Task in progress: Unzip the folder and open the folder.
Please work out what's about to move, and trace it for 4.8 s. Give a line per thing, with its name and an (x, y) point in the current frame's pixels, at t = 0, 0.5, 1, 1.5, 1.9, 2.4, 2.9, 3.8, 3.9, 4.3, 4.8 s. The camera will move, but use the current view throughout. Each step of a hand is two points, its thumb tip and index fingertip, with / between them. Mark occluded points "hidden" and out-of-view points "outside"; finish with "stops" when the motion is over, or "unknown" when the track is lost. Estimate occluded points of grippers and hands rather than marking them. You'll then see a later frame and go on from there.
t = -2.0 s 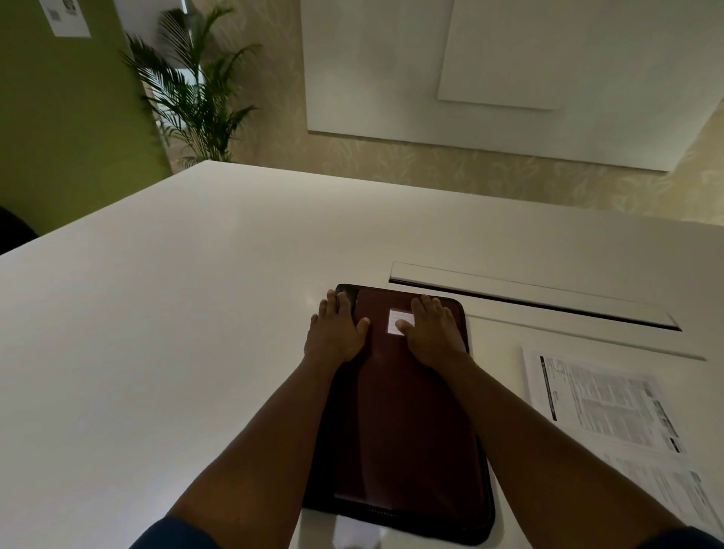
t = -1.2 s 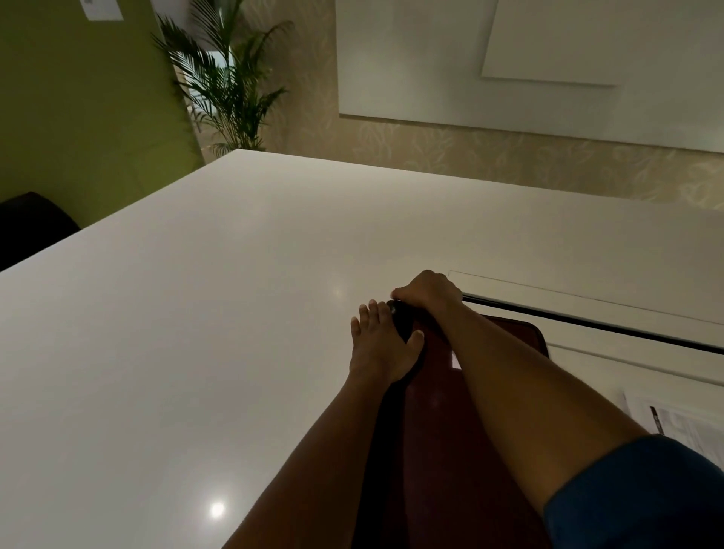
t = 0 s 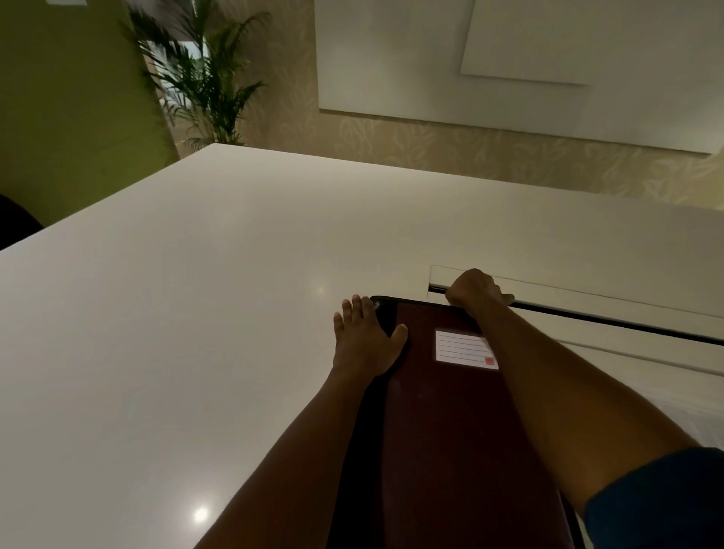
maroon and black zip folder: (448, 430) (444, 443) (445, 444) (444, 446) (443, 440) (449, 446) (459, 464) (501, 533) (506, 546) outside (500, 548)
left hand: (399, 324)/(361, 295) (399, 325)/(362, 298) (399, 325)/(364, 298) (400, 325)/(364, 298) (402, 333)/(361, 300) (398, 376)/(360, 332) (399, 422)/(355, 368) (381, 520)/(350, 458) (373, 542)/(351, 480) outside/(346, 497) outside/(344, 493)
right hand: (462, 302)/(467, 297) (528, 316)/(527, 324) (526, 320)/(507, 318) (533, 333)/(525, 338) (552, 363)/(540, 365) (566, 395)/(549, 399) (578, 437)/(569, 449) outside outside outside outside

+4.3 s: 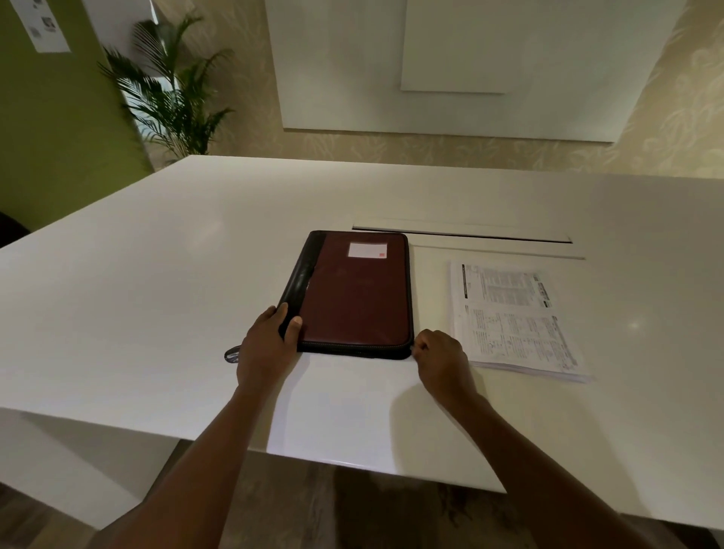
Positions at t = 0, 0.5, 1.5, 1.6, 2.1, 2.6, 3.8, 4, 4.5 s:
maroon and black zip folder: (352, 291) (349, 289) (331, 286) (328, 286) (320, 286) (317, 286) (332, 287) (338, 291) (344, 296)
left hand: (294, 318)/(283, 305) (294, 322)/(282, 304) (243, 361)/(242, 344) (240, 359)/(238, 344) (232, 353)/(233, 344) (229, 345)/(233, 339) (293, 316)/(288, 286) (312, 305)/(296, 276) (325, 283)/(302, 260)
right hand: (424, 348)/(424, 359) (401, 358)/(399, 373) (346, 357)/(339, 368) (344, 357)/(336, 368) (339, 359)/(326, 366) (284, 353)/(273, 361) (339, 318)/(347, 311) (363, 308)/(384, 293) (372, 282)/(390, 271)

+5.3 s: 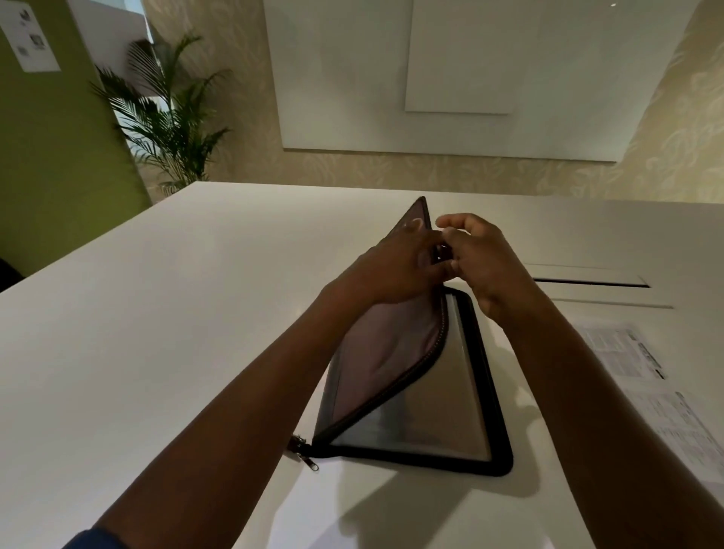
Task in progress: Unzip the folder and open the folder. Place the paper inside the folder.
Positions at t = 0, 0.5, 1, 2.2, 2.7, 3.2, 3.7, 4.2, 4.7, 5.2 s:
maroon and black zip folder: (402, 360) (361, 369) (337, 362) (331, 364) stops
stack of printed papers: (645, 396) (645, 396) (645, 396) (645, 396) (645, 396) (645, 396) (634, 395) (627, 385) (630, 361) (675, 265)
left hand: (454, 260)/(451, 241) (315, 226)/(331, 207) (232, 276)/(218, 253) (247, 330)/(233, 299) (380, 332)/(371, 297) (505, 347)/(488, 312) (562, 344)/(534, 350) (582, 332)/(562, 346) (601, 335)/(586, 328) (619, 279)/(604, 266)
right hand: (445, 230)/(431, 221) (400, 279)/(402, 273) (419, 364)/(435, 349) (423, 363)/(438, 345) (483, 348)/(493, 326) (570, 353)/(581, 333) (641, 366)/(660, 361) (645, 368)/(657, 370) (643, 352)/(665, 352) (677, 300)/(679, 286)

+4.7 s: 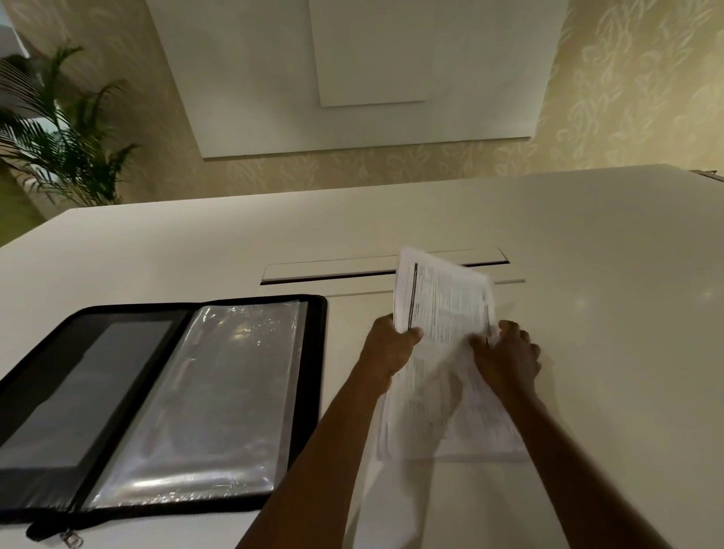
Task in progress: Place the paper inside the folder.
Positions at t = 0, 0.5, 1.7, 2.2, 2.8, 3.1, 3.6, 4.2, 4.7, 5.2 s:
maroon and black zip folder: (147, 405) (147, 405) (147, 405) (147, 405) (148, 407) (151, 404) (176, 374) (173, 378) (181, 373) (185, 376)
stack of printed papers: (445, 351) (424, 255) (385, 271) (344, 261) (359, 260) (364, 272) (369, 298) (361, 314) (358, 309) (355, 296)
left hand: (418, 328)/(413, 321) (384, 276)/(383, 262) (349, 296)/(351, 293) (310, 293)/(317, 295) (325, 347)/(275, 329) (324, 364)/(284, 337) (282, 434)/(272, 372) (249, 406)/(250, 375) (265, 340)/(288, 318) (261, 343)/(270, 334)
right hand: (471, 337)/(497, 331) (466, 284)/(468, 269) (436, 318)/(435, 306) (376, 304)/(384, 273) (394, 280)/(392, 259) (398, 289)/(396, 270) (406, 310)/(401, 291) (401, 320)/(390, 304) (399, 309)/(388, 296) (395, 299)/(385, 287)

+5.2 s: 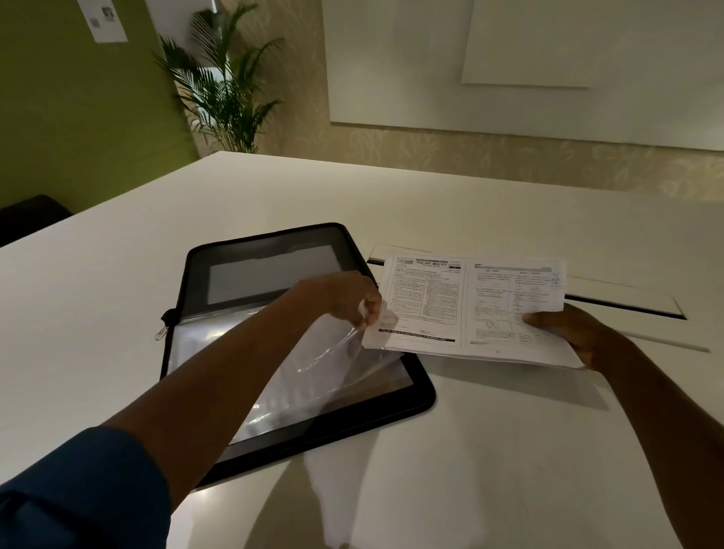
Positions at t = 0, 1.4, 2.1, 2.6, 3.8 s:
stack of printed papers: (472, 307) (455, 288) (455, 286) (453, 287) (444, 297)
left hand: (360, 326)/(371, 321) (353, 309)/(359, 303) (354, 308)/(362, 306) (354, 297)/(363, 302) (355, 289)/(362, 294)
right hand: (520, 325)/(509, 306) (494, 269)/(483, 258) (488, 265)/(476, 261) (488, 277)/(479, 270) (476, 275)/(470, 269)

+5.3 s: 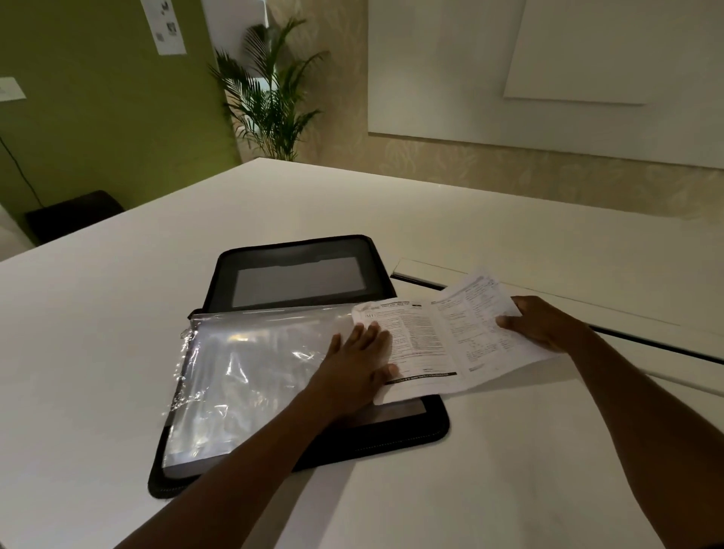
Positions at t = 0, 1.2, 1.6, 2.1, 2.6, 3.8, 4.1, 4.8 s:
stack of printed papers: (447, 340) (446, 343) (445, 336) (446, 339) (436, 344) (368, 352) (363, 356) (334, 361)
left hand: (396, 366)/(385, 331) (380, 350)/(347, 308) (373, 341)/(349, 307) (372, 342)/(354, 307) (387, 374)/(355, 316) (389, 392)/(366, 330) (381, 384)/(358, 330) (383, 383)/(360, 331)
right hand: (495, 319)/(493, 312) (391, 321)/(378, 311) (379, 324)/(369, 305) (361, 328)/(358, 301) (466, 319)/(483, 301) (432, 326)/(437, 305) (436, 332)/(439, 331) (409, 327)/(412, 317)

